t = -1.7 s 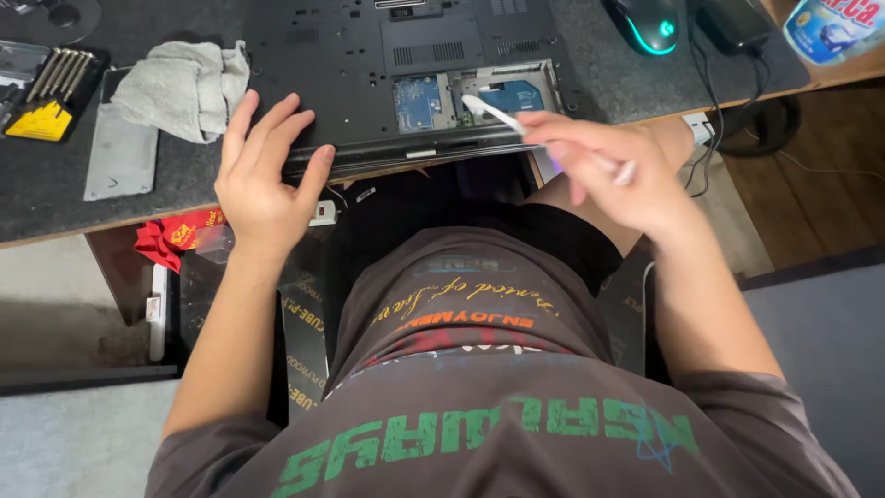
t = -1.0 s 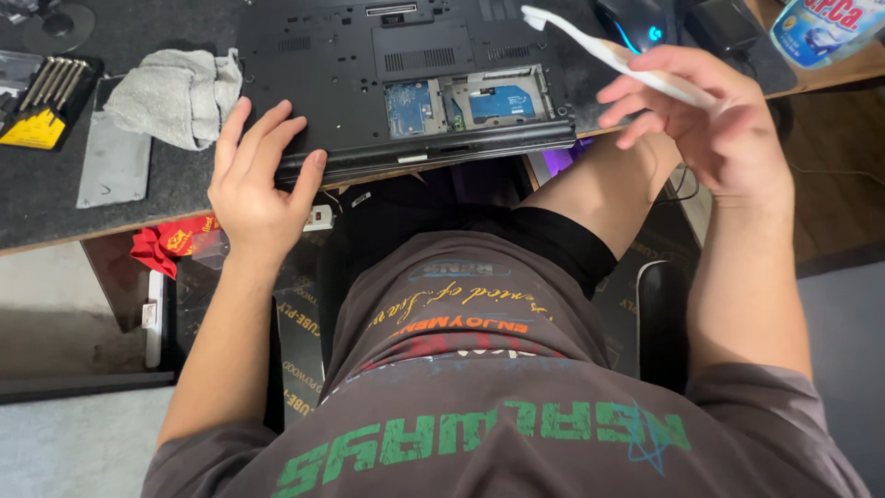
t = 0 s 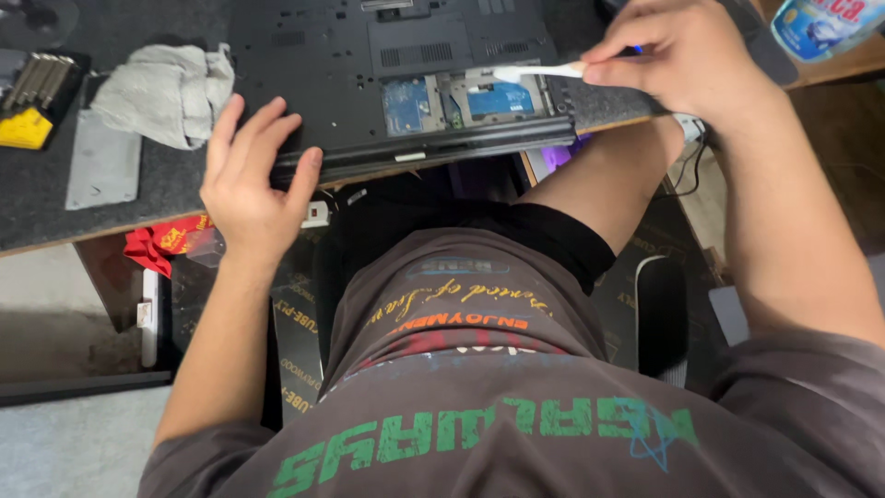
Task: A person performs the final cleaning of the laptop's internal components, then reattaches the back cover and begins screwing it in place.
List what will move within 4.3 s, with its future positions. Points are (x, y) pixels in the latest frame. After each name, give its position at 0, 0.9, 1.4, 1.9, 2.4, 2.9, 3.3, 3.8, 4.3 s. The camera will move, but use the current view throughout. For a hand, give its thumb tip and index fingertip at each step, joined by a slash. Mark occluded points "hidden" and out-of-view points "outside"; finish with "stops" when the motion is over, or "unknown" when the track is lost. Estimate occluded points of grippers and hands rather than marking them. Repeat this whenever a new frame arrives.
white and pink toothbrush: (574, 69) (572, 130) (569, 119) (521, 131) (545, 114) (560, 88) (544, 102) (469, 143) (460, 153)
left hand: (310, 150)/(296, 130) (312, 156)/(296, 134) (315, 157)/(296, 131) (315, 154)/(299, 132) (313, 155)/(297, 132) (314, 154)/(298, 132) (446, 196)/(436, 139) (472, 155)/(473, 141) (487, 159)/(479, 150)
right hand: (586, 82)/(590, 67) (588, 146)/(589, 153) (583, 136)/(584, 149) (532, 145)/(518, 141) (553, 126)/(544, 109) (564, 102)/(559, 86) (570, 129)/(552, 94) outside (597, 24)/outside

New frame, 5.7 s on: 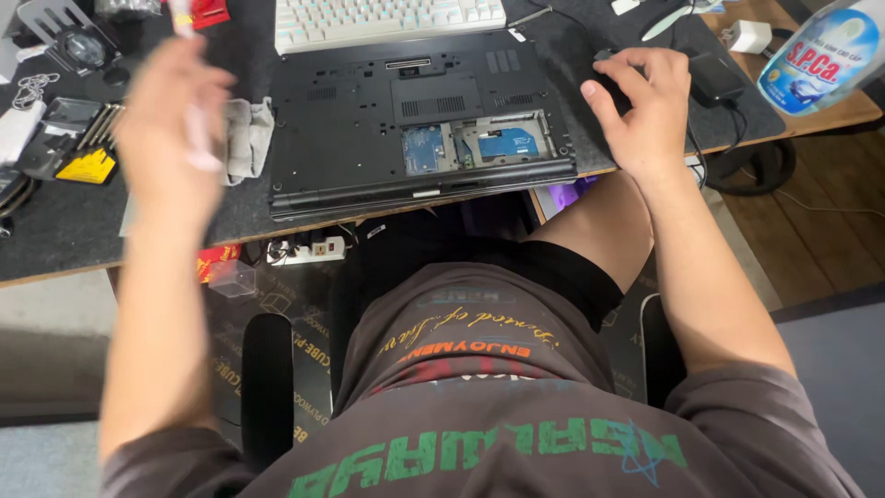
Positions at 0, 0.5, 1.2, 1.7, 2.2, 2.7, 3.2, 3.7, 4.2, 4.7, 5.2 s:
white and pink toothbrush: (192, 83) (269, 89) stops
grey cleaning cloth: (242, 138) (242, 138) (373, 89) (479, 127) (469, 128) (516, 134) (487, 152) (488, 138) (491, 118) (477, 134) (505, 150)
left hand: (210, 101)/(222, 78) (184, 107)/(178, 49) (356, 88)/(340, 60) (399, 218)/(366, 155) (417, 212)/(369, 150) (419, 214)/(371, 154) stops
right hand: (591, 88)/(598, 73) (588, 98)/(596, 86) (476, 133)/(493, 42) (469, 140)/(471, 133) (467, 151)/(454, 134) (510, 143)/(493, 129) (476, 137)/(470, 146) (477, 121)/(493, 150) (472, 146)/(471, 152) (476, 141)/(460, 139) (488, 166)/(472, 146)

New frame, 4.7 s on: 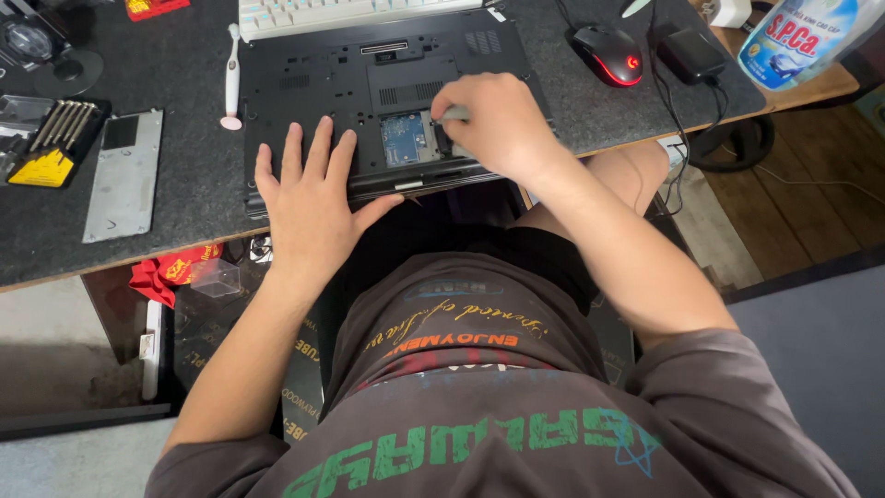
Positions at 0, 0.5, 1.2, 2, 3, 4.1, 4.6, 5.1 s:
grey cleaning cloth: (455, 118) (483, 133) (396, 139) (559, 36) stops
laptop back cover panel: (124, 176) (124, 176) (124, 176) (124, 176) (109, 102) (461, 104) (479, 119) (477, 71)
left hand: (402, 201)/(350, 143) (404, 205)/(352, 145) (404, 203)/(351, 145) (274, 205)/(231, 174) (77, 181)/(70, 157) (388, 116)/(400, 95) (415, 174)/(402, 165) (527, 199)/(501, 195)
right hand: (455, 125)/(438, 124) (469, 151)/(451, 130) (402, 135)/(384, 133) (550, 36)/outside (557, 114)/(567, 89) (549, 95)/(552, 57) (559, 89)/(583, 37) (475, 161)/(513, 56)

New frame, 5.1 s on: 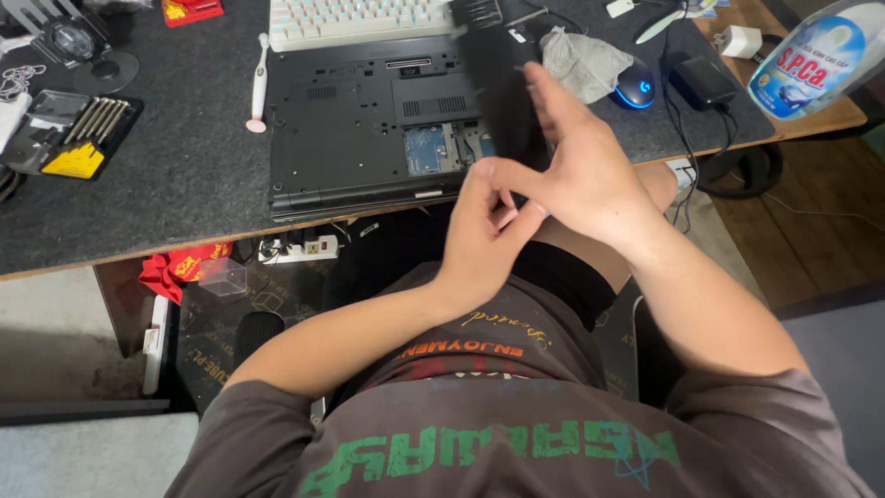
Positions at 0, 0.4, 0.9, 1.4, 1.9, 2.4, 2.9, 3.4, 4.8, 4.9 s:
white and pink toothbrush: (259, 83) (259, 83) (259, 83) (259, 83) (259, 83) (259, 83) (259, 83) (259, 83) (235, 52) (222, 53)
laptop back cover panel: (501, 86) (498, 132) (471, 146) (470, 146) (470, 142) (459, 145) (390, 146) stops
black laptop: (416, 120) (416, 120) (416, 120) (416, 120) (416, 120) (416, 120) (405, 121) (416, 159) (418, 169) (418, 169)
left hand: (542, 209)/(517, 204) (544, 277)/(532, 252) (532, 300)/(525, 295) (507, 273)/(497, 272) (478, 228)/(467, 155) (532, 185)/(536, 121) (526, 191)/(542, 160) (407, 293)/(465, 261) (281, 88)/(295, 79) (243, 94)/(261, 84)
right hand: (494, 170)/(535, 73) (546, 177)/(509, 105) (512, 179)/(479, 128) (510, 181)/(479, 136) (483, 187)/(472, 156) (534, 228)/(528, 205) (589, 160)/(584, 147) (583, 124)/(566, 111) (539, 48)/(523, 41) (538, 46)/(527, 39)

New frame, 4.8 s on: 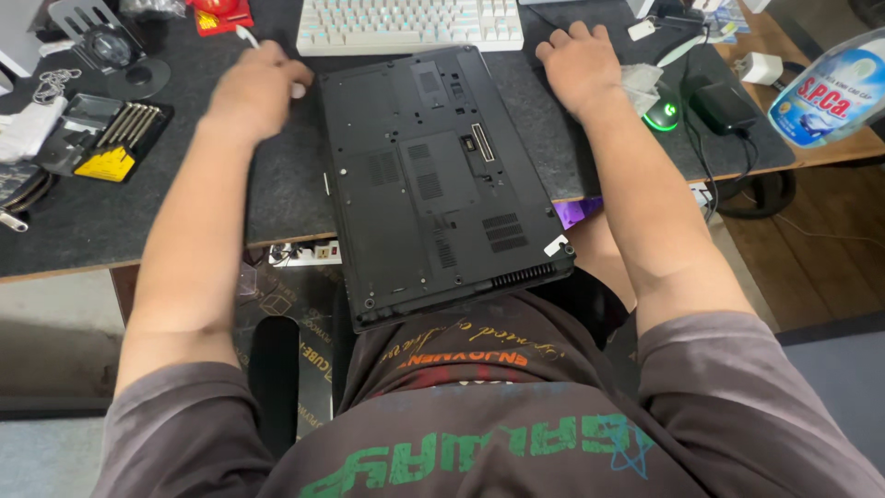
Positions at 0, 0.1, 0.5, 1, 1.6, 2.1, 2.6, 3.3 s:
white and pink toothbrush: (265, 58) (253, 59) (246, 69) stops
black laptop: (436, 180) (436, 180) (436, 180) (448, 161) (465, 133) (466, 123) stops
small silver screwdriver: hidden hidden hidden (532, 69) (524, 88) (512, 115) (461, 149) (459, 165)
left hand: (307, 94)/(321, 86) (269, 99)/(287, 90) (359, 247)/(354, 186) (380, 304)/(389, 222) (411, 271)/(413, 189) (447, 253)/(420, 183) (449, 256)/(439, 207) (450, 255)/(439, 206)
right hand: (560, 64)/(544, 56) (559, 61)/(548, 54) (554, 66)/(549, 63) (554, 74)/(546, 73) (566, 24)/(560, 25) (506, 115)/(490, 125) (452, 156)/(452, 175) (449, 167)/(452, 184)

